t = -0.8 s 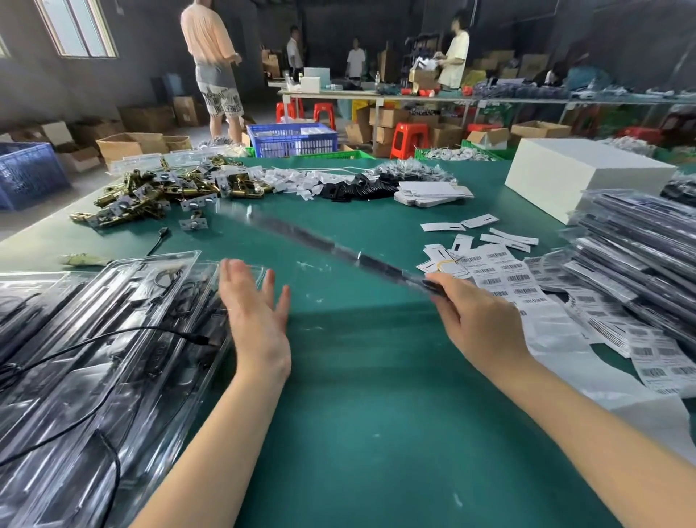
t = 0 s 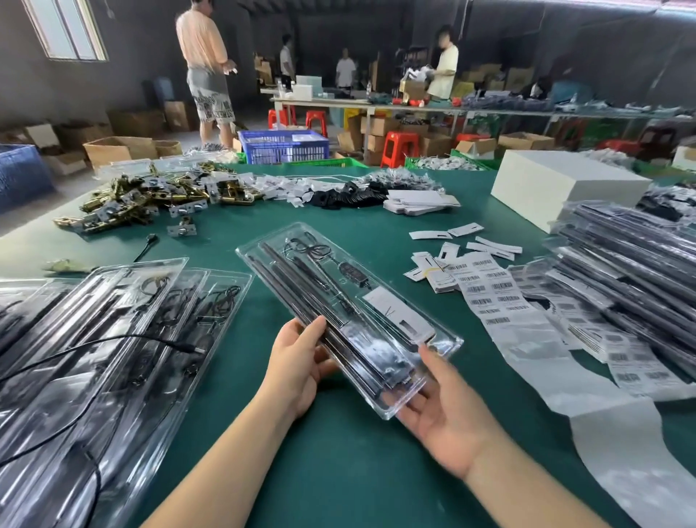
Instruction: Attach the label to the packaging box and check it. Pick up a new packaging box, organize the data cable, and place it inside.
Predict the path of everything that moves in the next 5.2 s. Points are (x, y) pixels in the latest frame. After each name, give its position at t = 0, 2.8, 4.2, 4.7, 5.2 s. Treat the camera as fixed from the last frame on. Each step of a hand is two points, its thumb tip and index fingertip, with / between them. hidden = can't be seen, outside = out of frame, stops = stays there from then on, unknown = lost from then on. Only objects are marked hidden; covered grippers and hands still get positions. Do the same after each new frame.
clear blister package with black rods: (82, 365) (82, 365) (82, 365) (43, 285) outside
black USB data cable: (67, 349) (67, 349) (67, 349) (12, 251) outside

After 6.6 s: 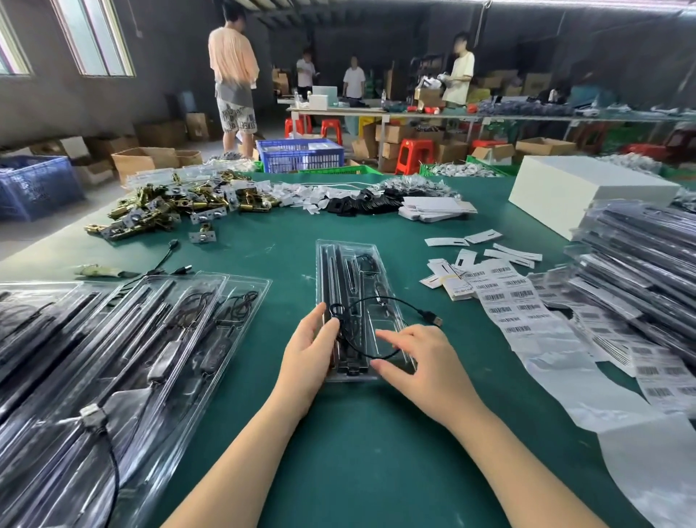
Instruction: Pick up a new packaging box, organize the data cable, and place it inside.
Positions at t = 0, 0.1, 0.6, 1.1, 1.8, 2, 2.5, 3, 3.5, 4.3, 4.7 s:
black USB data cable: (357, 321) (348, 327) (363, 323) (413, 285) (421, 296) (425, 296) (375, 294) (431, 300) (430, 309) (377, 308) (386, 330)
left hand: (337, 322)/(328, 303) (348, 333)/(332, 303) (338, 339)/(347, 307) (399, 298)/(424, 280) (433, 280)/(438, 289) (448, 291)/(445, 305) (384, 267)/(387, 278) (444, 298)/(433, 314) (447, 319)/(436, 321) (392, 294)/(385, 296) (396, 336)/(392, 333)
right hand: (373, 363)/(373, 337) (371, 362)/(372, 352) (440, 338)/(439, 317) (480, 306)/(491, 298) (453, 308)/(449, 303) (445, 317)/(440, 311) (414, 339)/(418, 326) (449, 309)/(449, 288) (448, 309)/(451, 299) (394, 360)/(393, 353) (410, 343)/(406, 336)

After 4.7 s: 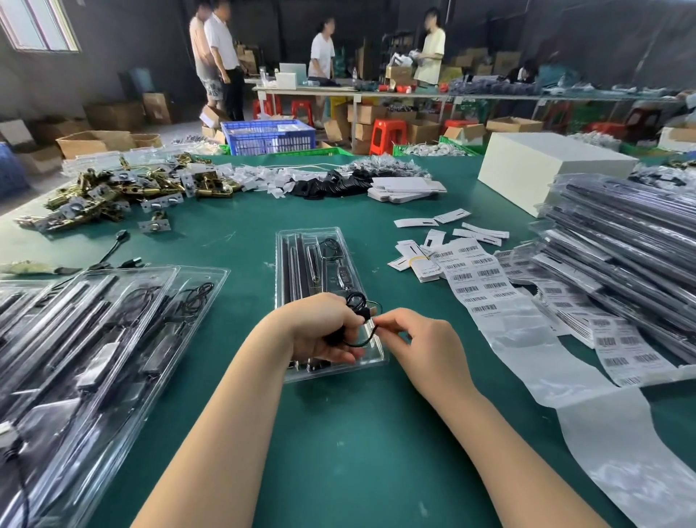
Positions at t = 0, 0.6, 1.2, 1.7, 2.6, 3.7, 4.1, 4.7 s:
black USB data cable: (355, 316) (358, 314) (366, 324) (377, 310) (394, 288) (376, 299) (356, 305) (350, 308)
left hand: (360, 323)/(356, 320) (358, 324)/(364, 324) (373, 267)/(370, 313) (362, 274)/(364, 278) (374, 364)/(359, 348) (350, 332)/(345, 342) (350, 333)/(348, 341) (353, 338)/(352, 343)
right hand: (375, 329)/(371, 322) (378, 325)/(366, 317) (373, 313)/(364, 300) (369, 284)/(371, 289) (400, 286)/(386, 304) (380, 300)/(400, 314) (360, 307)/(375, 334) (358, 307)/(362, 314)

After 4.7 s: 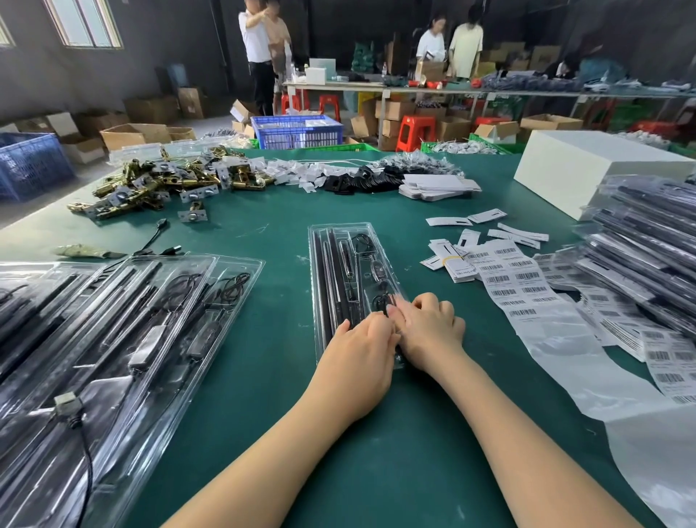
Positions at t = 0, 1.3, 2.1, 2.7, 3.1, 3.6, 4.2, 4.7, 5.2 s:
clear blister package with black rods: (355, 292) (364, 291) (364, 290) (365, 288) (367, 290) (364, 289) (365, 289) (365, 288) (370, 285)
left hand: (387, 334)/(386, 339) (386, 325)/(383, 328) (398, 340)/(387, 333) (407, 350)/(396, 313) (407, 347)/(391, 321) (416, 346)/(386, 328) (410, 344)/(391, 312) (405, 346)/(391, 317) (399, 345)/(383, 326)
right hand: (391, 303)/(393, 311) (392, 308)/(406, 288) (400, 308)/(396, 295) (393, 324)/(402, 301) (396, 328)/(400, 303) (399, 333)/(400, 306) (399, 333)/(404, 306) (401, 329)/(404, 306) (390, 336)/(399, 319)

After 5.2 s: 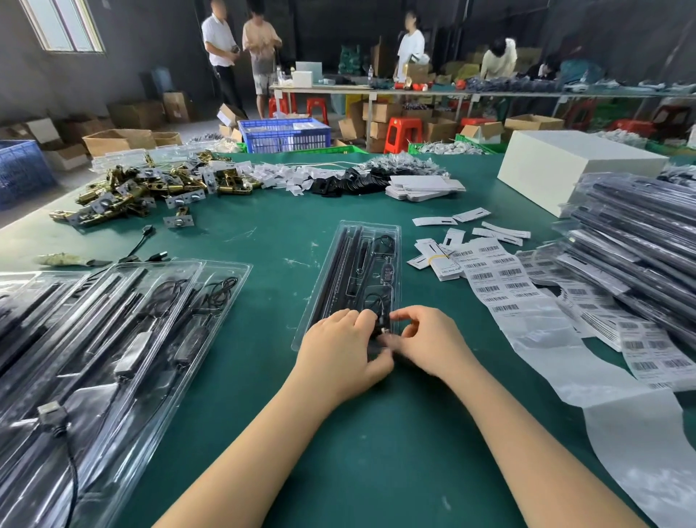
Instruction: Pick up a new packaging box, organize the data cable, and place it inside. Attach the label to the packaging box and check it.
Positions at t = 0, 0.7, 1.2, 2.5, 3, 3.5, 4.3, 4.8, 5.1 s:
white slotted label card: hidden hidden hidden hidden hidden (423, 263) (426, 310) (409, 311) (412, 320)
left hand: (385, 344)/(370, 325) (388, 329)/(370, 319) (391, 334)/(368, 326) (398, 347)/(372, 325) (399, 346)/(373, 327) (401, 346)/(373, 328) (392, 335)/(370, 320) (390, 330)/(369, 320) (390, 330)/(369, 320)
right hand: (377, 335)/(386, 318) (382, 326)/(376, 307) (382, 319)/(384, 318) (437, 261)/(436, 252) (436, 260)/(422, 254) (426, 278)/(430, 255) (425, 319)/(429, 288) (408, 325)/(402, 309) (414, 333)/(405, 314)

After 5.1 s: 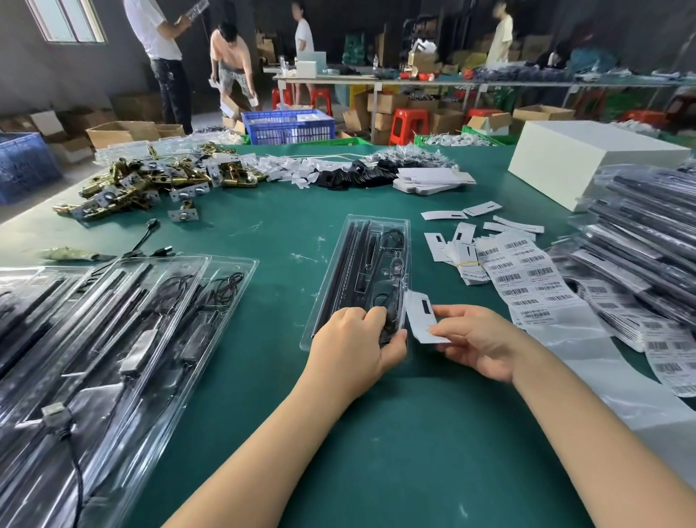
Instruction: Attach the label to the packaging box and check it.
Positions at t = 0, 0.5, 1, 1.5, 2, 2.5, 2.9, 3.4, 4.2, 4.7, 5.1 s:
black USB data cable: (386, 306) (385, 307) (384, 302) (383, 300) (383, 305) (386, 316) (387, 317) (387, 322) (386, 330) stops
white slotted label card: (423, 318) (414, 322) (425, 330) (424, 316) (404, 304) (398, 301) (402, 301) (392, 295) (387, 298) stops
right hand: (425, 331)/(416, 311) (417, 328)/(399, 308) (415, 335)/(399, 326) (415, 319)/(401, 310) (410, 304)/(390, 293) (400, 302)/(390, 291) (406, 308)/(394, 284) (398, 305)/(399, 275) (393, 318)/(398, 287) (399, 311)/(399, 282) (392, 302)/(399, 286)

